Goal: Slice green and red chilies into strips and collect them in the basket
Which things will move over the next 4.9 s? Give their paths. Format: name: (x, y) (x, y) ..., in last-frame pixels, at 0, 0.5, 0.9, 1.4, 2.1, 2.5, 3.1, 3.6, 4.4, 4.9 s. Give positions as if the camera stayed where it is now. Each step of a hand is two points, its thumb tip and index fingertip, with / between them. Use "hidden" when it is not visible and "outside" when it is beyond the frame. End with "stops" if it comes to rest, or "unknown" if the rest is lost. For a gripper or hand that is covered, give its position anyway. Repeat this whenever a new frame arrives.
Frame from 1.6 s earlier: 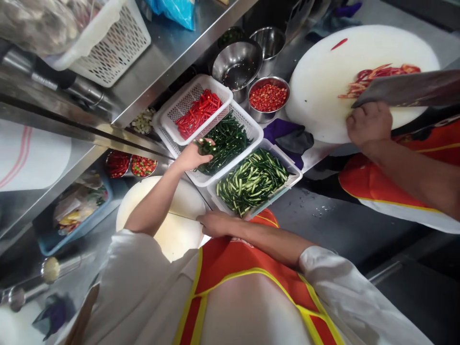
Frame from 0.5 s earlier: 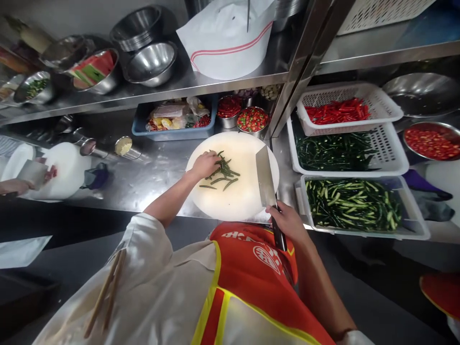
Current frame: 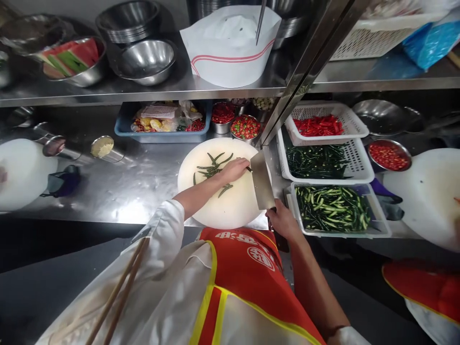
steel cleaver with black handle: (263, 184) (260, 181) (262, 181) (253, 170) (261, 182) (258, 173) (260, 182) (261, 180) (255, 186) (258, 180)
left hand: (244, 169)/(246, 169) (244, 172)/(245, 175) (245, 170)/(245, 175) (242, 167)/(243, 171) (241, 169)/(239, 173) (238, 165)/(239, 170) (240, 169)/(242, 170) (242, 171)/(241, 175) (220, 159)/(221, 158) (240, 173)/(243, 175)
right hand: (269, 211)/(267, 208) (272, 205)/(272, 208) (278, 203)/(280, 209) (266, 190)/(267, 195) (276, 205)/(279, 212) (269, 195)/(270, 201) (270, 206)/(273, 212) (277, 201)/(280, 209) (270, 208)/(273, 215) (269, 203)/(270, 209)

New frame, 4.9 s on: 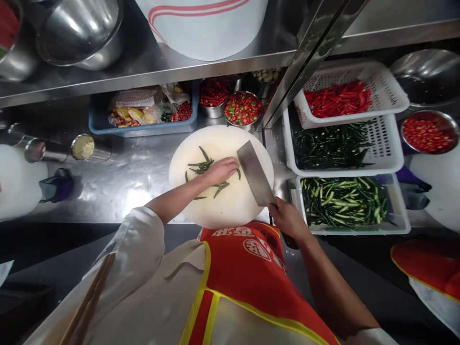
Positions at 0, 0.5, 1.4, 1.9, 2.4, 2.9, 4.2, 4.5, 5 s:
steel cleaver with black handle: (257, 177) (256, 180) (250, 180) (255, 175) (254, 175) (256, 173) (252, 175) (252, 177) (242, 160)
left hand: (237, 170)/(240, 171) (236, 167)/(236, 171) (204, 153)/(211, 152) (233, 164)/(238, 164) (236, 166)/(237, 169) (236, 165)/(237, 169) (231, 168)/(236, 168) (233, 167)/(233, 170) (233, 168)/(233, 172)
right hand: (269, 205)/(270, 210) (270, 206)/(273, 213) (265, 207)/(268, 212) (266, 202)/(269, 208) (273, 201)/(276, 209) (270, 196)/(274, 202) (266, 201)/(267, 207) (269, 202)/(270, 209) (257, 185)/(256, 189)

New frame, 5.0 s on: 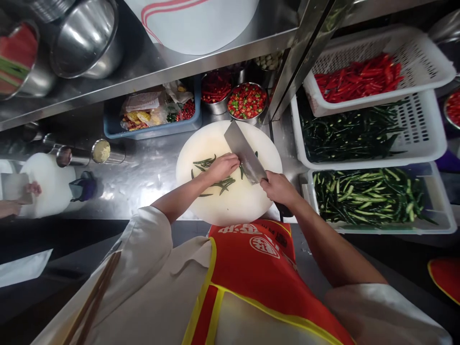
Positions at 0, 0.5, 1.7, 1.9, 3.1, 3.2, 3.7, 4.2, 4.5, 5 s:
steel cleaver with black handle: (247, 155) (256, 177) (250, 172) (243, 163) (252, 171) (252, 172) (256, 176) (249, 161) (251, 177) (253, 175)
left hand: (238, 164)/(238, 168) (211, 162)/(214, 162) (236, 167)/(236, 172) (237, 168)/(237, 172) (229, 158)/(232, 157) (235, 164)/(238, 164) (235, 165)/(236, 168) (228, 170)/(230, 171) (226, 171)/(228, 171) (233, 173)/(235, 174)
right hand: (263, 181)/(263, 185) (273, 205)/(276, 210) (267, 197)/(268, 203) (259, 188)/(260, 192) unknown

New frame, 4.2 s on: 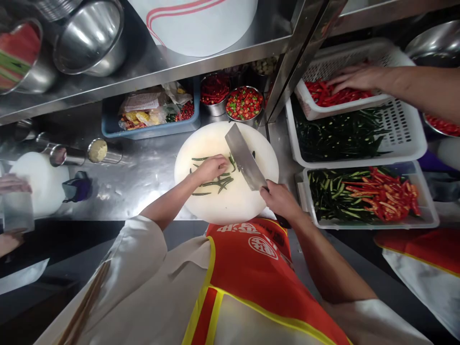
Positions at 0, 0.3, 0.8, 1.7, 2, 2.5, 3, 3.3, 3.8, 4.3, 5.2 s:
steel cleaver with black handle: (247, 160) (249, 175) (251, 173) (246, 160) (244, 177) (249, 169) (248, 171) (244, 166) (238, 167) (243, 163) (244, 165)
left hand: (227, 168)/(228, 170) (224, 170)/(226, 170) (232, 171)/(233, 173) (219, 163)/(222, 165) (199, 160)/(201, 160) (229, 165)/(233, 165) (230, 166)/(231, 168) (230, 166)/(231, 169) (221, 183)/(222, 182) (224, 170)/(227, 169) (233, 169)/(234, 170)
right hand: (261, 188)/(262, 193) (268, 199)/(270, 206) (269, 199)/(273, 206) (261, 187)/(262, 192) (266, 200)/(268, 207) (268, 193)/(272, 201) (270, 193)/(273, 199) (265, 186)/(268, 190) (263, 186)/(266, 192) (266, 182)/(269, 188) (267, 182)/(270, 187)

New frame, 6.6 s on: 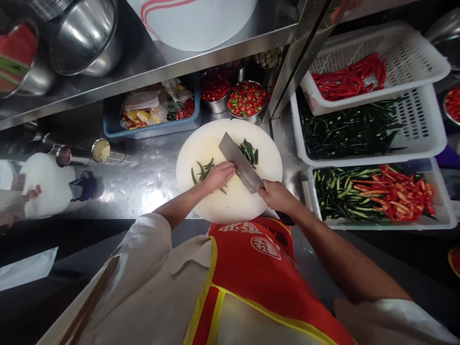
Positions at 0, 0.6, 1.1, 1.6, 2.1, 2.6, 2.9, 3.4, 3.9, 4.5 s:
steel cleaver with black handle: (242, 165) (252, 180) (255, 178) (249, 176) (248, 184) (256, 179) (258, 184) (241, 167) (254, 176) (254, 194)
left hand: (235, 172)/(237, 173) (221, 179)/(219, 181) (230, 174)/(232, 176) (232, 174)/(234, 174) (215, 188)/(218, 186) (234, 173)/(236, 174) (234, 175)/(235, 177) (229, 176)/(232, 177) (226, 176)/(229, 176) (226, 185)/(228, 186)
right hand: (260, 186)/(261, 192) (272, 204)/(276, 211) (275, 203)/(277, 210) (270, 197)/(273, 202) (272, 208)/(272, 212) (278, 204)/(278, 208) (283, 208)/(281, 214) (258, 188)/(260, 194) (274, 202)/(277, 209) (277, 220)/(278, 225)

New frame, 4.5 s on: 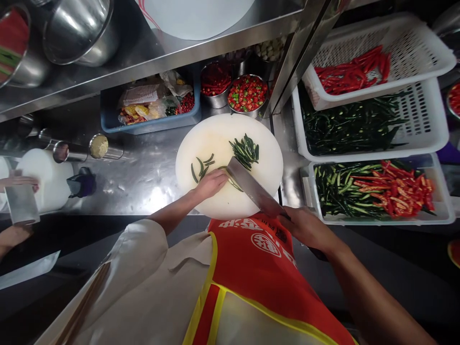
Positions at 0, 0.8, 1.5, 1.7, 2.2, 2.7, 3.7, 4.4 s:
steel cleaver with black handle: (254, 190) (258, 174) (255, 179) (252, 181) (243, 169) (253, 177) (242, 171) (255, 179)
left hand: (226, 181)/(228, 182) (224, 176)/(228, 176) (229, 172)/(232, 171) (232, 177)/(235, 177) (230, 176)/(233, 177) (219, 160)/(223, 159) (233, 176)/(235, 178) (225, 170)/(229, 169)
right hand: (277, 216)/(278, 221) (275, 205)/(278, 212) (271, 207)/(274, 215) (271, 208)/(274, 217) (260, 196)/(261, 203) (271, 205)/(274, 213) (262, 197)/(264, 204) (272, 206)/(275, 214)

